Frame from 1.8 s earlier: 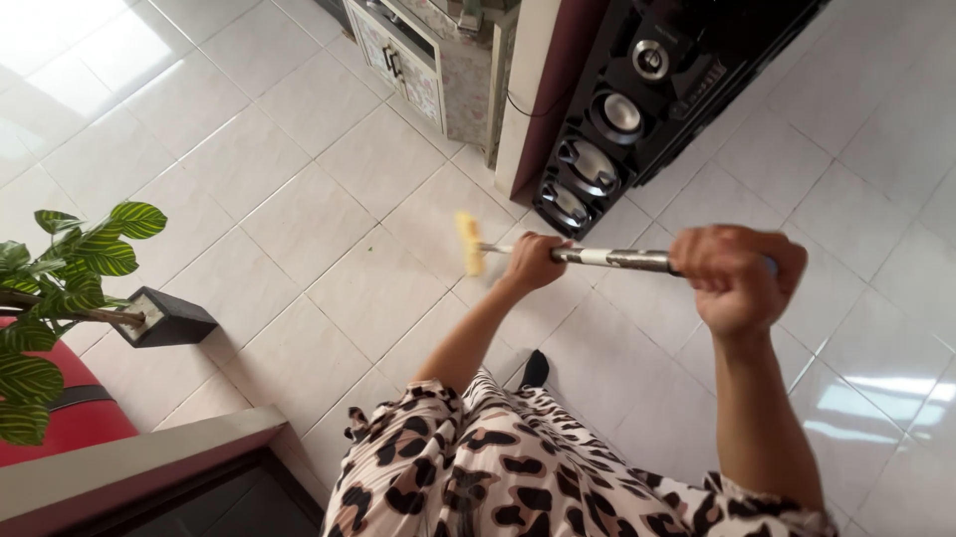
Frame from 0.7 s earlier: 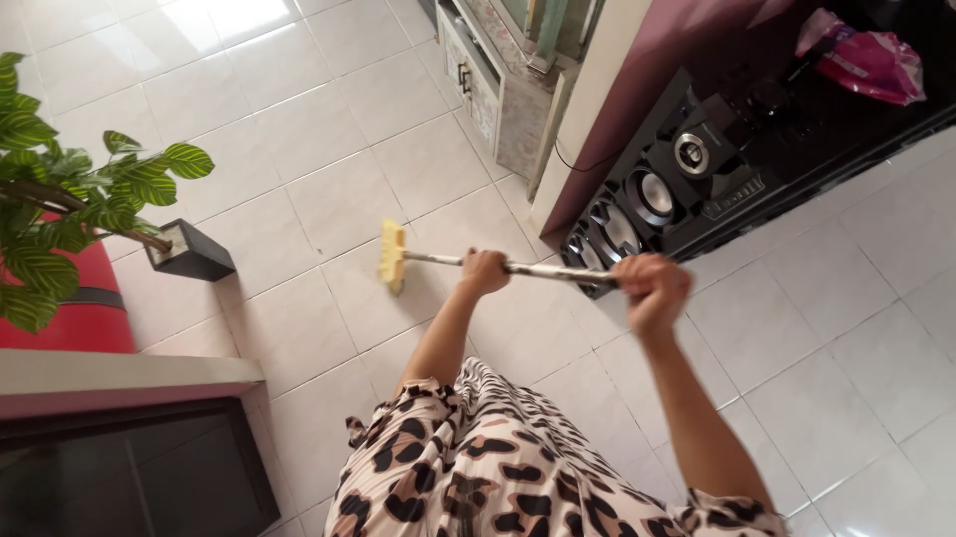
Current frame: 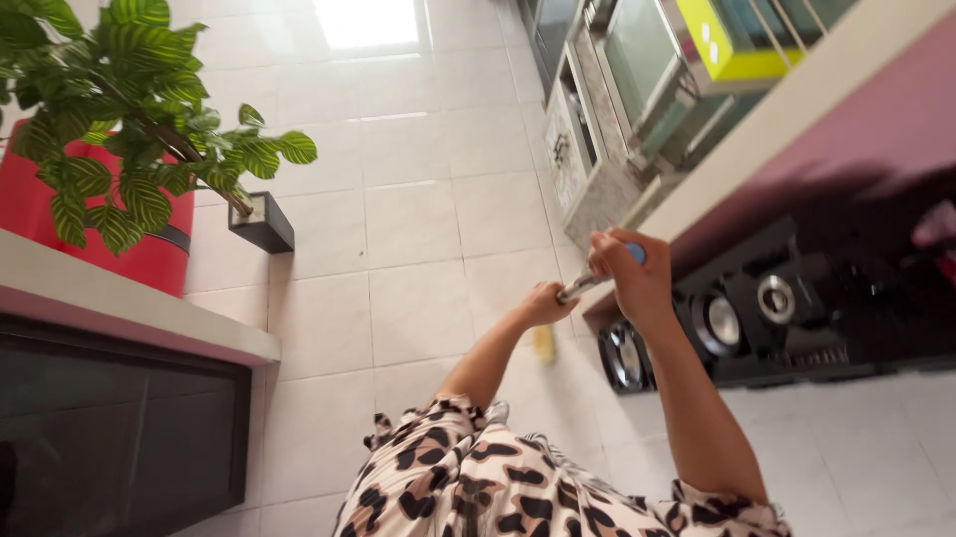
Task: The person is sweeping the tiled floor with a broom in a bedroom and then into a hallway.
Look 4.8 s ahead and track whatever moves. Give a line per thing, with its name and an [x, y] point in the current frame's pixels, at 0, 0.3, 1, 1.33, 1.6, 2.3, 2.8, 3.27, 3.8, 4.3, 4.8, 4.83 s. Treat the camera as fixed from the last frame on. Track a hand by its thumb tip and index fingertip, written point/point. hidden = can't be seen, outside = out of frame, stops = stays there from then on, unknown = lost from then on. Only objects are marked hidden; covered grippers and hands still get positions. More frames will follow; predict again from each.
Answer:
broom with yellow head: [569, 291] [536, 257] [586, 205] [542, 194] [493, 188] [452, 215] [486, 192] [471, 158] [451, 243] [485, 203] [449, 178] [446, 176]
left hand: [580, 301]/[566, 303] [532, 269]/[528, 270] [590, 244]/[576, 242] [553, 232]/[543, 231] [497, 209]/[495, 211] [456, 241]/[450, 244] [488, 213]/[480, 220] [482, 167]/[472, 176] [455, 263]/[448, 271] [485, 221]/[474, 225] [453, 184]/[450, 197] [451, 182]/[448, 197]
right hand: [597, 240]/[597, 268] [626, 236]/[623, 260] [688, 81]/[679, 114] [588, 82]/[590, 111] [554, 165]/[559, 178] [548, 56]/[539, 86] [527, 65]/[544, 84] [490, 155]/[513, 159] [494, 92]/[505, 107] [517, 87]/[534, 103] [480, 140]/[487, 146] [477, 123]/[482, 134]

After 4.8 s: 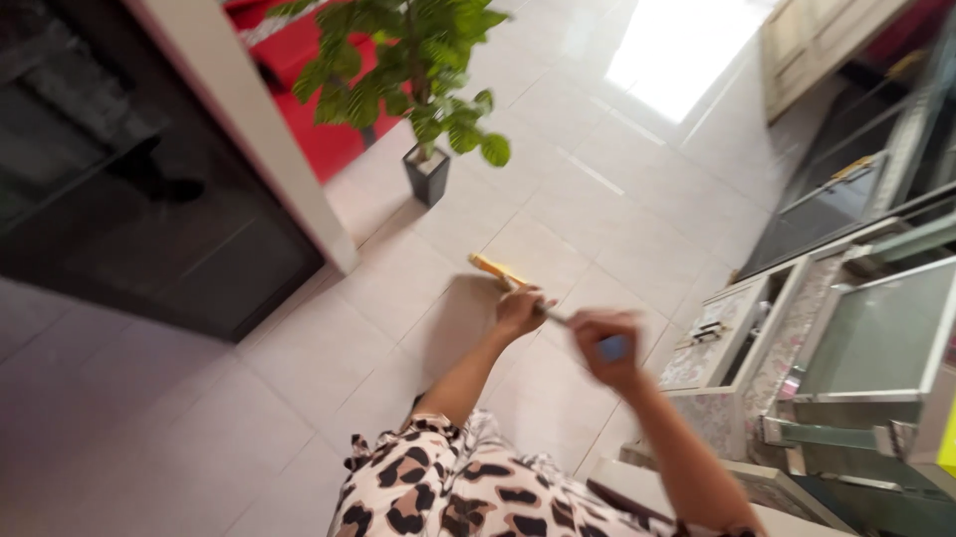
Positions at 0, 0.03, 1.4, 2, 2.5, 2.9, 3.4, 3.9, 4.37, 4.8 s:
broom with yellow head: [544, 309] [541, 307] [470, 224] [360, 288] [371, 281] [404, 275] [429, 245] [413, 247] [307, 357] [415, 271]
left hand: [555, 304]/[542, 310] [553, 301]/[540, 309] [510, 244]/[504, 245] [374, 309]/[371, 309] [377, 297]/[377, 291] [408, 289]/[412, 286] [455, 254]/[452, 257] [441, 247]/[431, 264] [320, 370]/[316, 373] [439, 281]/[434, 284]
right hand: [581, 328]/[583, 339] [591, 316]/[587, 327] [436, 225]/[447, 234] [482, 199]/[476, 213] [468, 239]/[467, 254] [511, 243]/[507, 255] [473, 223]/[467, 239] [502, 186]/[494, 191] [392, 271]/[396, 280] [483, 195]/[490, 212]

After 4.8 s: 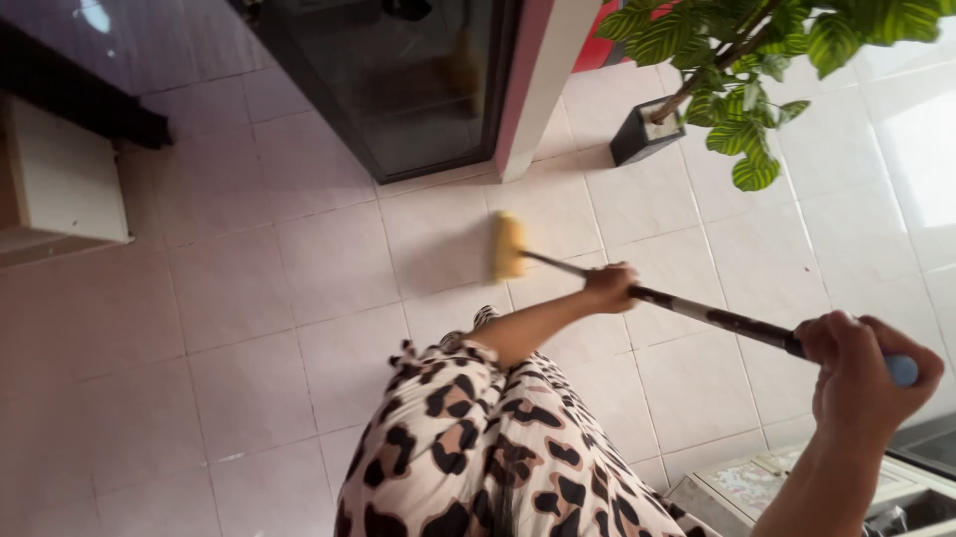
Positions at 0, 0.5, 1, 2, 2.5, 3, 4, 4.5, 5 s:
broom with yellow head: [636, 292] [662, 294] [536, 354] [698, 457] [474, 452] [615, 479] [409, 485] [616, 455] [622, 444]
left hand: [631, 293]/[623, 291] [673, 294]/[653, 294] [533, 352]/[529, 352] [707, 421]/[679, 419] [474, 440]/[472, 444] [612, 453]/[609, 451] [418, 460]/[412, 456] [616, 428]/[615, 425] [637, 395]/[615, 400]
right hand: [830, 324]/[822, 348] [753, 358]/[750, 375] [719, 343]/[710, 355] outside [628, 434]/[624, 443] outside [532, 477]/[535, 491] [766, 525]/outside outside

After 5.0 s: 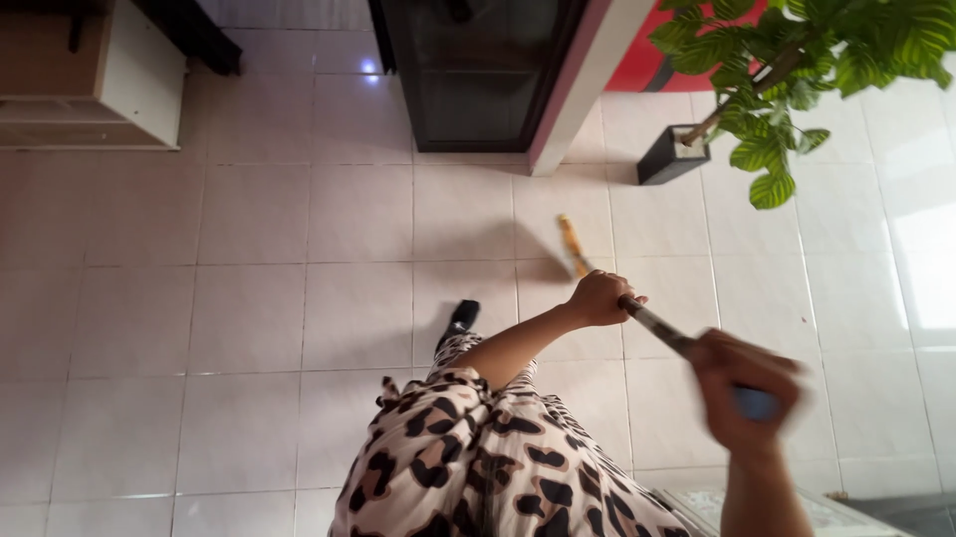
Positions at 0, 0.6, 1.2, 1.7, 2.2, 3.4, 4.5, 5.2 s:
broom with yellow head: [629, 304] [456, 221] [607, 192] [573, 175] [636, 209] [757, 93] [744, 147] [802, 130]
left hand: [642, 302]/[619, 309] [453, 230]/[451, 227] [627, 228]/[613, 230] [578, 203]/[557, 207] [619, 237]/[616, 236] [737, 127]/[721, 129] [712, 189]/[705, 186] [802, 152]/[771, 152]
right hand: [704, 351]/[713, 377] [564, 225]/[555, 234] [611, 189]/[616, 199] [772, 172]/[759, 196] [801, 207]/[806, 224] [891, 127]/[877, 133] [899, 156]/[882, 156] outside

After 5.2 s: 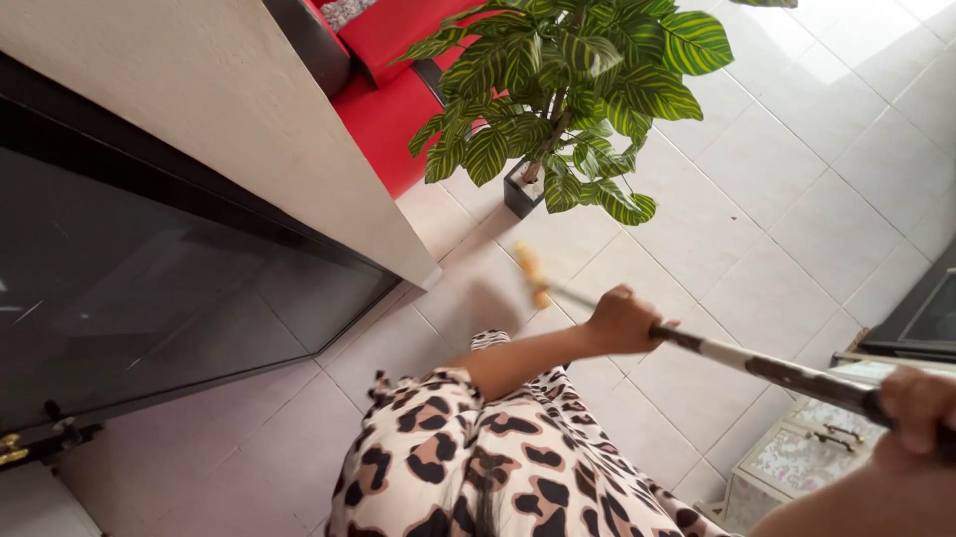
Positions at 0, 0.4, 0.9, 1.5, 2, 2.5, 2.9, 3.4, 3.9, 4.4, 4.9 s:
broom with yellow head: [659, 331] [655, 301] [721, 211] [779, 255] [752, 209] [702, 392] [692, 379] [792, 247] [781, 350] [774, 370] [779, 357]
left hand: [670, 323]/[641, 328] [649, 303]/[632, 310] [709, 218]/[696, 217] [738, 274]/[743, 270] [735, 236]/[723, 228] [700, 397]/[696, 384] [662, 411]/[677, 427] [726, 263]/[732, 269] [705, 360]/[704, 366] [681, 423]/[685, 433] [730, 352]/[727, 352]
right hand: [949, 404]/[921, 430] [869, 291]/[872, 329] [806, 265]/[809, 270] [945, 243]/[932, 250] [766, 250]/[767, 258] outside [871, 290]/[850, 305] [926, 252]/[889, 261] outside/[948, 509] [918, 321]/[889, 337] [849, 480]/[827, 477]

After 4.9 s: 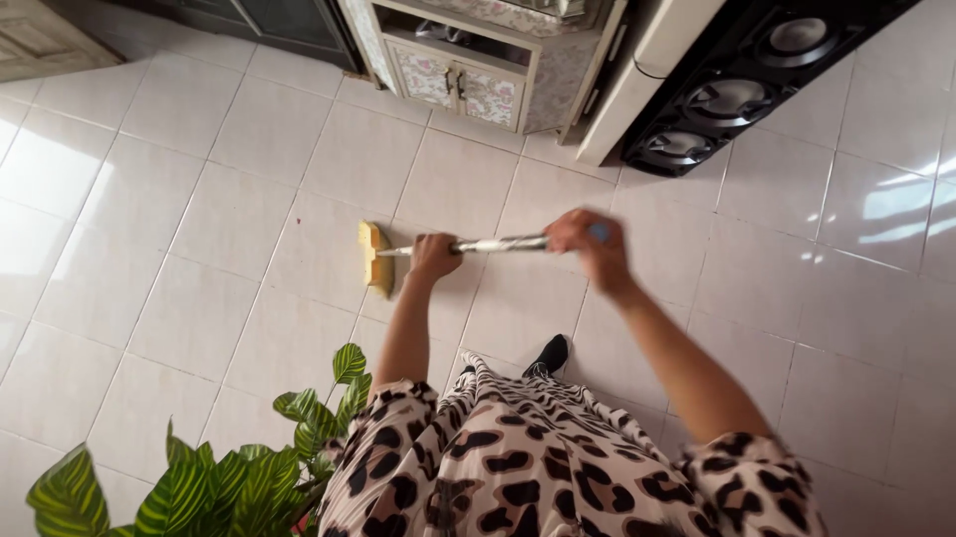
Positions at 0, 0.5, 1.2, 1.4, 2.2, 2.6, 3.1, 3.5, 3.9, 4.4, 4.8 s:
broom with yellow head: [462, 246] [704, 218] [583, 210] [565, 207] [570, 169] [593, 135] [575, 144] [524, 144] [473, 134] [455, 152] [552, 107]
left hand: [461, 248]/[461, 247] [680, 237]/[677, 236] [558, 227]/[558, 223] [545, 221]/[544, 224] [587, 181]/[574, 189] [611, 154]/[595, 166] [594, 169]/[583, 179] [550, 167]/[537, 179] [498, 150]/[491, 160] [455, 184]/[451, 186] [574, 152]/[557, 155]
right hand: [571, 226]/[576, 240] outside/[938, 163] [732, 179]/[743, 202] [731, 173]/[735, 194] [586, 193]/[611, 199] [646, 135]/[666, 144] [603, 140]/[625, 146] [460, 164]/[469, 174] [434, 177]/[455, 179] [578, 80]/[586, 101] outside

